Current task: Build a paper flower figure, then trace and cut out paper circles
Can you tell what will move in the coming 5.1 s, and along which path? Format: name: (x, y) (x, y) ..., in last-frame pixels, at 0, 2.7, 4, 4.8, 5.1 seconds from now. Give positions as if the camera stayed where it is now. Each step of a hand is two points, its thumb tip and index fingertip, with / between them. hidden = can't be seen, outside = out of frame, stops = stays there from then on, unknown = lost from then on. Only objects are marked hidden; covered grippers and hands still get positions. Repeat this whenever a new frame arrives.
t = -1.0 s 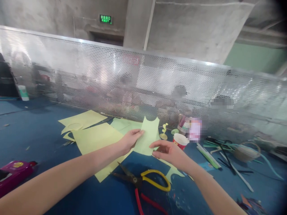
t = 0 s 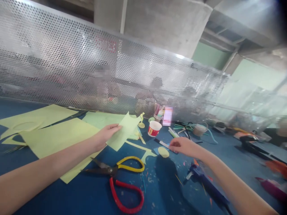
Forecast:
light green paper piece: (123, 132) (116, 135) (110, 135) (118, 129) (115, 125)
scissors with red and yellow handles: (114, 171) (142, 147) (141, 147) (123, 155) (123, 155)
left hand: (124, 128)/(126, 128) (119, 128)/(121, 134) (114, 129)/(113, 131) (115, 124)/(119, 124) (115, 126)/(118, 124)
right hand: (167, 148)/(170, 151) (140, 149)/(144, 162) (136, 155)/(149, 163) (115, 144)/(115, 150) (125, 134)/(125, 137)

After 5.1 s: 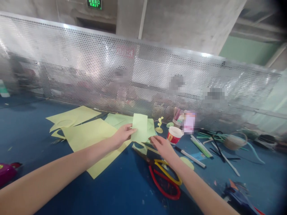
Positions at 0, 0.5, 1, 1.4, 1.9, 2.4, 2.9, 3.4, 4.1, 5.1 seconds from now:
left hand: (140, 129)/(141, 127) (143, 133)/(144, 130) (147, 142)/(148, 139) stops
right hand: (150, 138)/(149, 141) (146, 143)/(145, 150) (149, 142)/(148, 148) (149, 142)/(148, 145) (149, 142)/(149, 146) (149, 142)/(150, 145) (150, 141)/(149, 144) (150, 141)/(152, 146) (150, 140)/(149, 145) (152, 139)/(150, 142)

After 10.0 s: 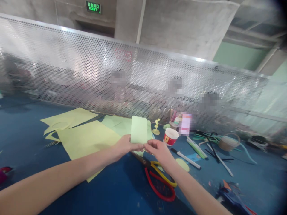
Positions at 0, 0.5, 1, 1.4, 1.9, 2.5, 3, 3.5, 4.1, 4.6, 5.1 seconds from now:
left hand: (145, 147)/(145, 142) (145, 148)/(146, 143) (146, 146)/(146, 143) (146, 147)/(148, 144) (145, 149)/(146, 148) (146, 148)/(148, 148) (146, 148)/(149, 146) (147, 149)/(149, 146) (147, 147)/(150, 147) (147, 147)/(150, 149) (148, 147)/(146, 151)

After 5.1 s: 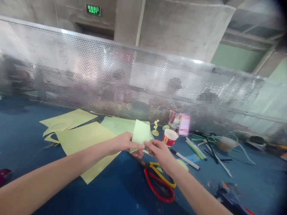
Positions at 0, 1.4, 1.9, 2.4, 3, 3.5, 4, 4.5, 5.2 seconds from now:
light green paper piece: (141, 134) (143, 134) (142, 134) (143, 134) (149, 132) (148, 129) (149, 130) (150, 131) (150, 133)
left hand: (146, 148)/(144, 152) (144, 149)/(142, 147) (144, 142)/(139, 149) (145, 144)/(144, 145) (145, 143)/(149, 135) (144, 132)/(143, 135) (140, 127)/(139, 129) (141, 131)/(141, 132) (142, 136)/(141, 133)
right hand: (144, 142)/(149, 150) (147, 139)/(147, 147) (147, 139)/(146, 145) (148, 139)/(149, 147) (151, 136)/(151, 141) (150, 136)/(148, 140) (151, 136)/(153, 141) (151, 137)/(151, 139) (150, 137)/(150, 137)

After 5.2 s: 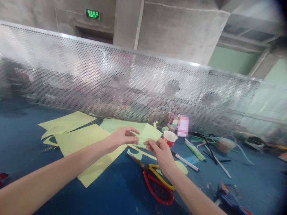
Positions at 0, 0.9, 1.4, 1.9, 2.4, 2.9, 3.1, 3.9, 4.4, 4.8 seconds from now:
light green paper piece: (148, 136) (147, 138) (147, 138) (147, 137) (146, 138) (143, 141) (142, 140) (143, 143) (146, 142) (146, 145)
left hand: (140, 139)/(140, 135) (140, 139)/(135, 145) (138, 142)/(138, 140) (140, 144)/(139, 141) (139, 143)/(137, 146) (141, 152)/(141, 146) (142, 149)/(141, 147) (147, 154)/(145, 158) (148, 150)/(150, 157) (147, 150)/(144, 156)
right hand: (149, 139)/(148, 140) (145, 143)/(145, 145) (146, 142)/(148, 149) (148, 139)/(148, 145) (146, 141)/(146, 147) (145, 142)/(147, 150) (145, 142)/(146, 148) (146, 140)/(152, 150) (148, 140)/(150, 147) (147, 140)/(151, 149)

